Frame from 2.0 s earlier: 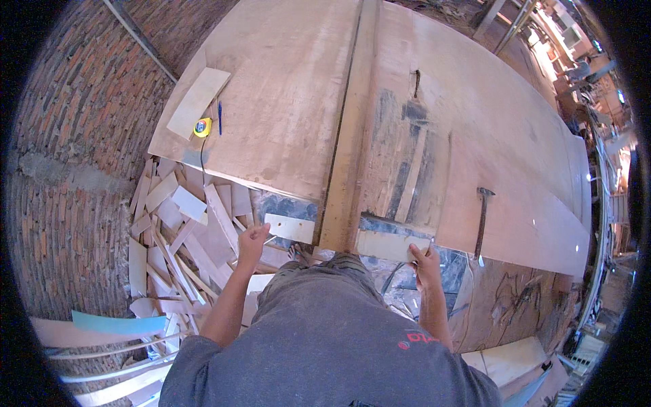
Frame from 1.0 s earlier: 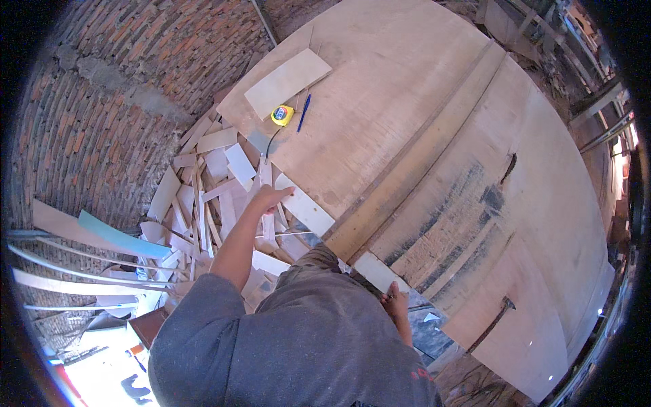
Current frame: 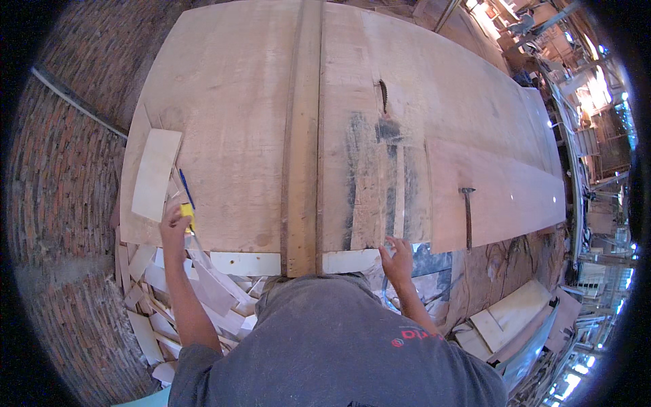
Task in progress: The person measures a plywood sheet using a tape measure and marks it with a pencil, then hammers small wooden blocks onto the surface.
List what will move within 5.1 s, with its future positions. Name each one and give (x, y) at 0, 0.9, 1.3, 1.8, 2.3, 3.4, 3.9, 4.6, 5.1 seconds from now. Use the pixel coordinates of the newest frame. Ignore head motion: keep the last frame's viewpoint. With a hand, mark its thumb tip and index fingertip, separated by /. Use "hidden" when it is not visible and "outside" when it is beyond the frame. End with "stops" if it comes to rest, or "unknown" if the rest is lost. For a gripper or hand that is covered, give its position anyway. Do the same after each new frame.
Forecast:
yellow tape measure: (186, 213) (427, 190) (443, 176) (406, 190) (388, 200) (426, 118) (423, 114) (411, 115) (419, 130)
long wooden saw fence with white crosspiece: (304, 127) (304, 127) (280, 135) (272, 136) (295, 120) (259, 126) (252, 126) (241, 118) (236, 153)
left hand: (188, 220)/(181, 207) (368, 212)/(357, 203) (244, 260)/(239, 282) (239, 248)/(229, 257) (365, 212)/(362, 211) (226, 257)/(233, 257) (219, 257)/(226, 260) (202, 252)/(213, 255) (196, 252)/(202, 255)
right hand: (381, 248)/(388, 239) (419, 206)/(406, 187) (438, 179)/(427, 167) (398, 194)/(385, 188) (375, 214)/(368, 192) (422, 120)/(423, 119) (418, 117)/(418, 115) (403, 117)/(404, 115) (413, 131)/(414, 128)

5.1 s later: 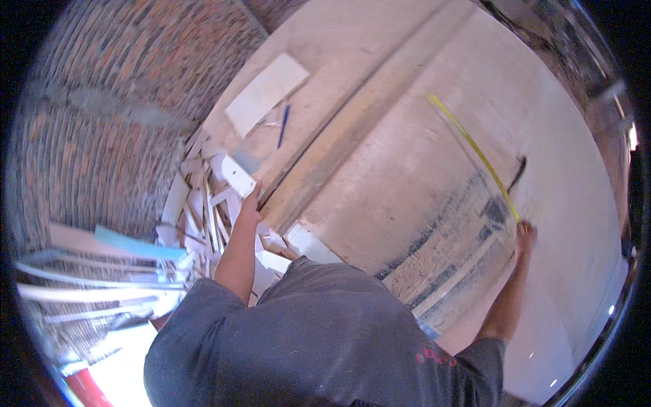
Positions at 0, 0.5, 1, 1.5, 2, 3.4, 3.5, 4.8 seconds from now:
yellow tape measure: (523, 227) (512, 250) (465, 263) (524, 247) (530, 208) (522, 202) (521, 201) (516, 195)
long wooden saw fence with white crosspiece: (351, 124) (356, 120) (356, 126) (356, 126) (367, 94) (362, 83) (361, 84) (356, 78)
left hand: (257, 183)/(262, 187) (252, 187)/(239, 199) (372, 217)/(380, 216) (306, 220)/(294, 227) (298, 228)/(306, 223) (281, 212)/(288, 211) (280, 211)/(287, 211) (275, 207)/(282, 207)
right hand: (517, 223)/(521, 221) (507, 244)/(507, 241) (460, 261)/(464, 255) (521, 246)/(523, 244) (526, 207)/(527, 205) (519, 197)/(518, 196) (518, 197)/(518, 196) (513, 193)/(514, 191)

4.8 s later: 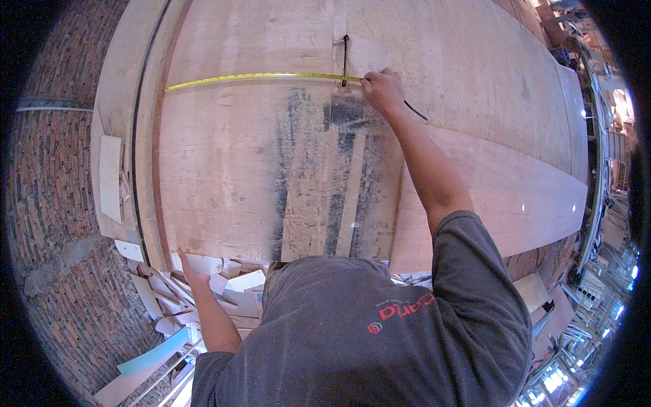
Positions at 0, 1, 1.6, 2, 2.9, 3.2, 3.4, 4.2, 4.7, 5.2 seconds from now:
yellow tape measure: (370, 81) (372, 81) (372, 80) (372, 81) (372, 178) (380, 184) stops
claw hammer: (453, 226) (453, 226) (453, 226) (453, 226) (453, 226) (454, 220) (459, 211) (131, 234) (135, 226) (166, 108)
long wooden saw fence with white crosspiece: (150, 110) (149, 107) (150, 110) (151, 110) (150, 111) (144, 131) (137, 146) (135, 156) (134, 151) (140, 124)
left hand: (177, 250)/(187, 244) (176, 250)/(190, 249) (136, 276)/(152, 265) (131, 267)/(143, 252) (148, 261)/(142, 271) (156, 235)/(132, 249) (169, 234)/(135, 242) (172, 220)/(138, 219) (173, 220)/(139, 217) (164, 161)/(126, 158)
right hand: (365, 82)/(366, 79) (365, 81)/(367, 78) (370, 82)/(372, 79) (369, 82)/(371, 78) (362, 181)/(377, 164) (447, 215)/(458, 217) (457, 215)/(465, 220) (178, 217)/(159, 210) (180, 216)/(155, 212) (201, 118)/(197, 103)

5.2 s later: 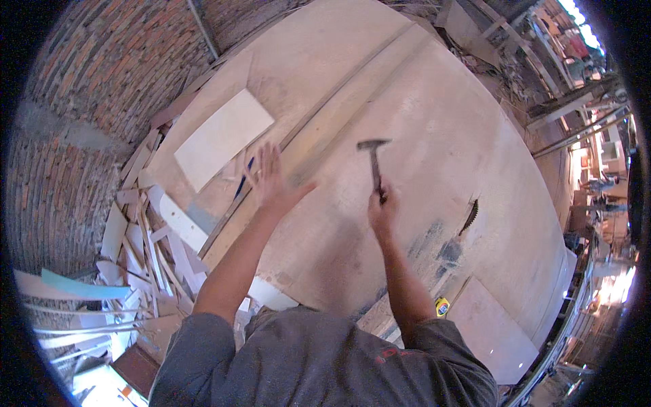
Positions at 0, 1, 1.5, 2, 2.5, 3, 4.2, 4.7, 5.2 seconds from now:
claw hammer: (375, 168) (365, 75) (301, 102) stops
long wooden saw fence with white crosspiece: (315, 137) (321, 130) (294, 154) stops
left hand: (311, 190)/(270, 148) (331, 175)/(295, 134) (265, 256)/(262, 254) (241, 308)/(237, 307) (289, 381)/(285, 380) (265, 382)/(265, 381) unknown
right hand: (375, 190)/(379, 175) (364, 84)/(367, 74) (318, 183)/(324, 183) (266, 318)/(268, 313) outside unknown

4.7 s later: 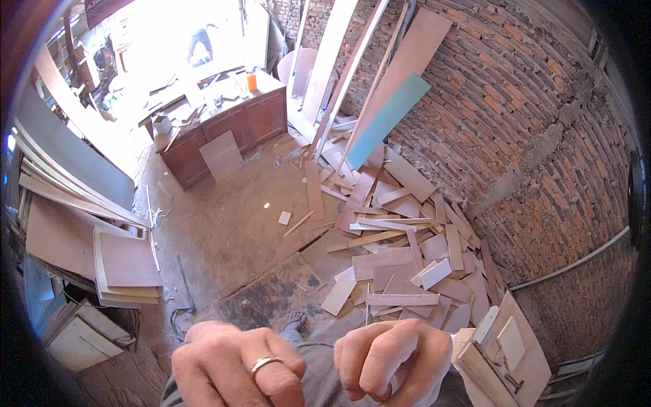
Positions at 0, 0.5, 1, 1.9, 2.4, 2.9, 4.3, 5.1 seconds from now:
left hand: outside outside/(235, 405) (156, 392)/(195, 386) unknown
right hand: outside/(397, 405) outside/(379, 386) (341, 375)/(360, 360) (408, 404)/(425, 382) (470, 390)/(441, 392) (431, 377)/(441, 365) (365, 292)/(368, 287) (359, 367)/(361, 367)

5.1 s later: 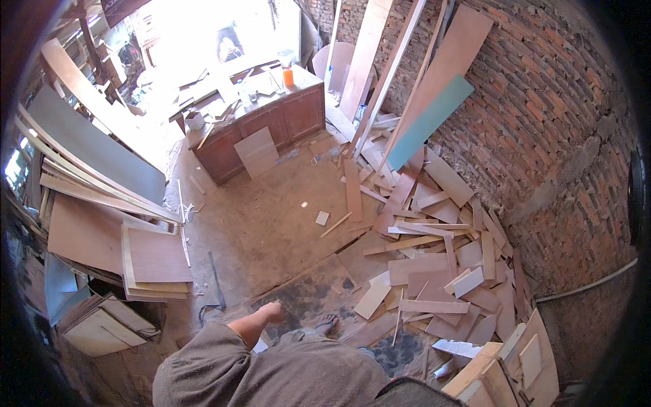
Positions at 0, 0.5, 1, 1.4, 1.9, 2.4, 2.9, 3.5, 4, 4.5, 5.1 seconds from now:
yellow tape measure: hidden hidden outside outside outside outside outside outside outside outside (449, 397)
left hand: (282, 316)/(280, 315) (329, 309)/(324, 307) (343, 288)/(340, 287) (352, 277)/(356, 274) (345, 369)/(349, 366) outside outside outside outside outside (441, 403)/(456, 394)
right hand: (386, 373)/(388, 374) (396, 365)/(394, 367) (335, 403)/(333, 405) (264, 361)/(261, 361) (253, 396)/(249, 393) outside outside outside outside outside outside

